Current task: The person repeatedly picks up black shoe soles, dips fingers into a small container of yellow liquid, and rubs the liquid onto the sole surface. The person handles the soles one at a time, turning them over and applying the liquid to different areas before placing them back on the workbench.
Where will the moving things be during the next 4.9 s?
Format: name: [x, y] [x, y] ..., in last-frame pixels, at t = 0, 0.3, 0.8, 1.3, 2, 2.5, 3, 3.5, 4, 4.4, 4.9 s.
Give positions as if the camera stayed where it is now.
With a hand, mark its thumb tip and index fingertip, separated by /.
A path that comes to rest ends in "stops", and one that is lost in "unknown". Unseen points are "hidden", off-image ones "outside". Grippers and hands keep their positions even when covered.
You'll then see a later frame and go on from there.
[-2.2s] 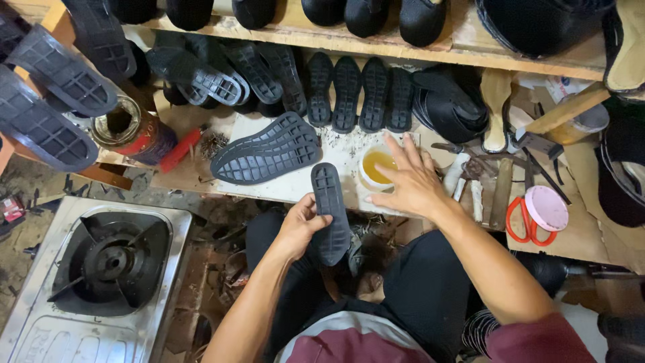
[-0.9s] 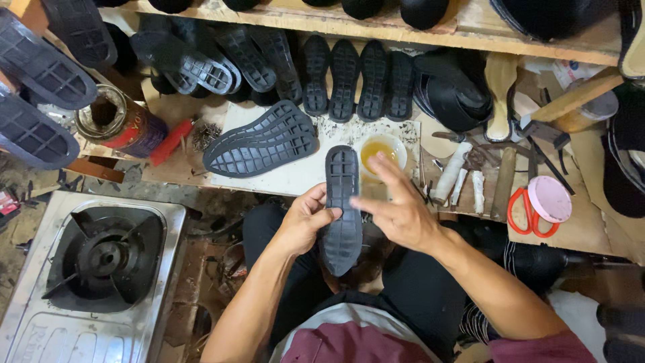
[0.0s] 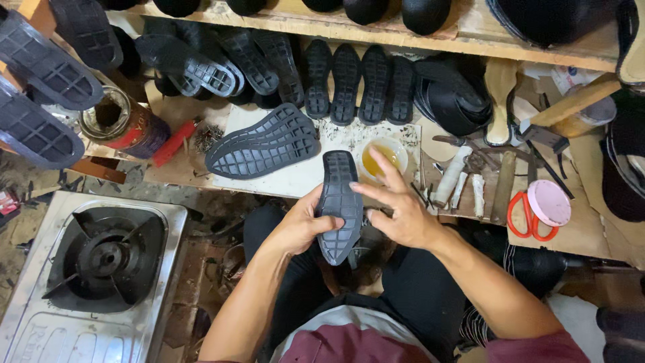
black rubber shoe sole: [339, 205] [342, 202] [337, 178] [324, 164] [331, 228] [326, 223] [333, 219] [339, 223] [322, 213] [335, 208] [339, 194]
left hand: [341, 224]/[348, 185] [339, 222]/[346, 184] [340, 199]/[336, 159] [341, 184]/[326, 148] [284, 205]/[339, 188] [272, 208]/[328, 183] [277, 207]/[337, 178] [284, 204]/[345, 182] [261, 204]/[323, 170] [273, 193]/[336, 166] [283, 177]/[340, 156]
right hand: [372, 216]/[355, 194] [378, 204]/[362, 195] [374, 207]/[358, 203] [369, 213]/[354, 203] [373, 178]/[372, 150] [373, 186]/[383, 157] [391, 185]/[379, 177] [351, 216]/[346, 191] [378, 181]/[388, 172] [384, 183]/[368, 171] [342, 231]/[333, 209]

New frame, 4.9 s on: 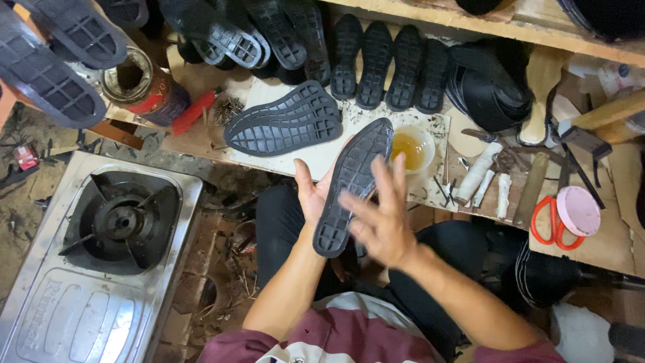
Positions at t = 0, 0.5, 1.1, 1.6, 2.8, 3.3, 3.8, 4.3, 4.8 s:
black rubber shoe sole: [351, 186] [339, 173] [382, 201] [506, 308] outside hidden hidden hidden hidden
black rubber shoe sole: [284, 134] [284, 134] [284, 134] [284, 134] [284, 134] [284, 134] [290, 133] [323, 166] [354, 224]
left hand: [292, 161]/[356, 144] [281, 151]/[340, 127] [342, 205]/[360, 153] [372, 265]/[409, 226] [336, 237]/[358, 225] [342, 226]/[353, 206] [285, 151]/[275, 120] [315, 164]/[310, 160] [325, 221]/[350, 212]
right hand: [351, 226]/[343, 202] [345, 248]/[341, 224] [375, 257]/[409, 209] [488, 345]/[549, 320] outside [553, 324]/[570, 303] [450, 236]/[455, 210] [383, 237]/[396, 195] [411, 214]/[429, 166]

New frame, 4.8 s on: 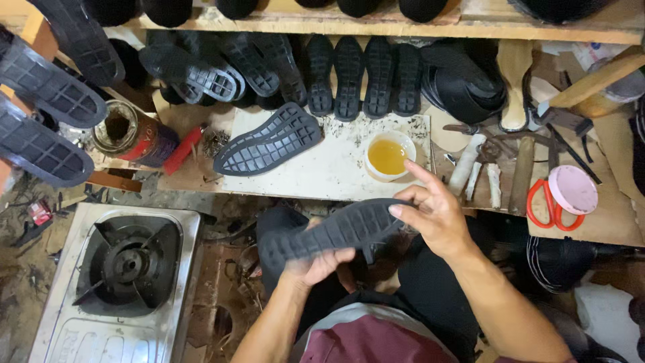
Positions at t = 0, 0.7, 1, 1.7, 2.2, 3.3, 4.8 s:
black rubber shoe sole: [343, 228] [331, 227] [335, 224] [347, 225] [347, 211] [355, 228] [333, 198]
left hand: [316, 229]/[337, 217] [329, 216]/[337, 200] [336, 211]/[346, 191] [346, 209]/[356, 186] [342, 195]/[350, 176] [355, 219]/[369, 191] [335, 224]/[340, 194]
right hand: [394, 211]/[404, 164] [379, 190]/[389, 164] [384, 207]/[380, 192] [386, 218]/[367, 211] [376, 217]/[363, 211] [397, 181]/[376, 173] [388, 189]/[389, 183]

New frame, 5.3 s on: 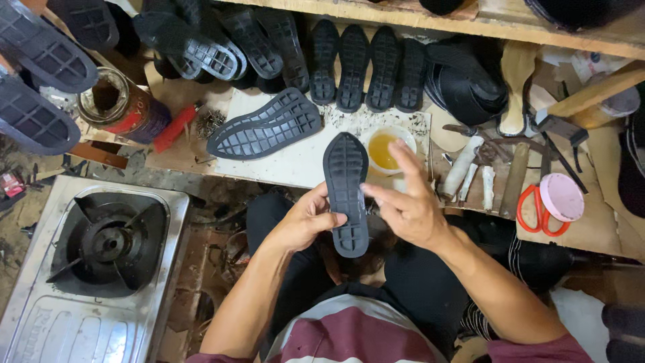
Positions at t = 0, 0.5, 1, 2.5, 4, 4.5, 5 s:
black rubber shoe sole: [347, 195] [333, 169] [331, 169] [345, 219] [341, 188] stops
left hand: [341, 220]/[353, 184] [334, 193]/[339, 165] [333, 212]/[326, 190] [347, 221]/[358, 179] [338, 217]/[347, 172] [336, 210]/[339, 165] [336, 206]/[341, 159]
right hand: [382, 201]/[362, 197] [372, 212]/[354, 215] [380, 199]/[390, 153] [392, 183]/[372, 169] [385, 200]/[367, 195] [396, 183]/[396, 165] [379, 204]/[354, 194]

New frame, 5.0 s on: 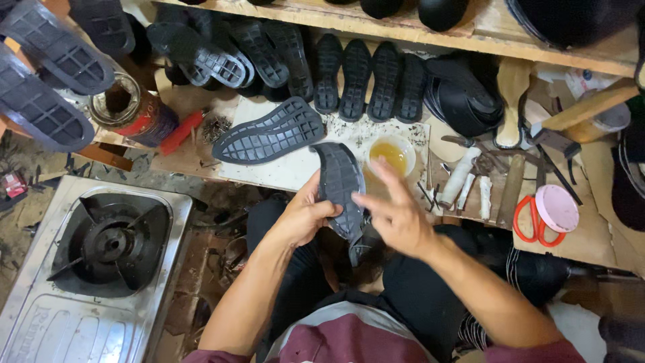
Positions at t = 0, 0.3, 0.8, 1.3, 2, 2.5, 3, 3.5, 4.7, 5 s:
black rubber shoe sole: [342, 189] [338, 180] [342, 196] [319, 238] [335, 227] [317, 223] [327, 217] [333, 194] [396, 262] outside
left hand: [336, 210]/[341, 165] [336, 200]/[333, 157] [341, 235]/[345, 201] [272, 211]/[331, 194] [281, 198]/[346, 182] [262, 200]/[324, 177] [270, 191]/[337, 171] [278, 171]/[341, 155] [337, 233]/[377, 205] [337, 221]/[353, 201]
right hand: [377, 209]/[353, 198] [369, 213]/[359, 203] [384, 209]/[389, 155] [374, 185]/[386, 150] [348, 232]/[344, 212] [378, 186]/[385, 177] [379, 188]/[371, 172] [328, 238]/[325, 210] [406, 288]/[434, 239] outside

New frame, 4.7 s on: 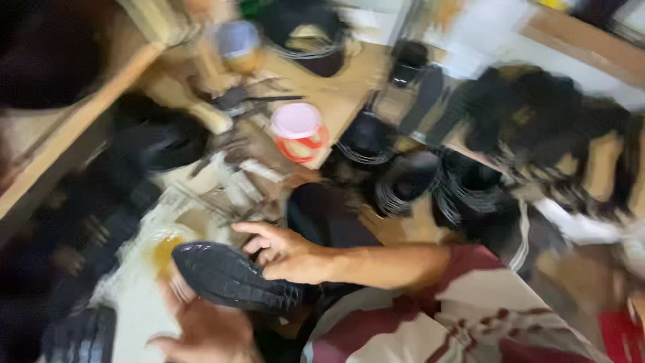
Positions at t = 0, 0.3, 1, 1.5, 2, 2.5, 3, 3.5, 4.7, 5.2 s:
black rubber shoe sole: [237, 278] [420, 156] [622, 166] [623, 162] hidden hidden hidden hidden hidden hidden
black rubber shoe sole: [57, 357] [57, 357] [57, 357] [57, 357] [57, 357] [63, 338] [127, 321] [223, 298] [204, 301] [188, 290]
left hand: [158, 347]/[167, 277] [191, 307]/[183, 278] [236, 286]/[220, 271] [196, 314]/[187, 286] outside/[99, 349] [91, 342]/[37, 344] [115, 320]/[111, 309] outside/[171, 331] [177, 294]/[175, 267] [156, 290]/[149, 268]
right hand: [271, 275]/[238, 226] [432, 181]/[455, 134] outside [503, 149]/[510, 110] [307, 202]/[288, 186] [270, 219]/[257, 203] [232, 289]/[194, 241] [204, 239]/[174, 210] [179, 256]/[140, 270] [182, 256]/[152, 272]

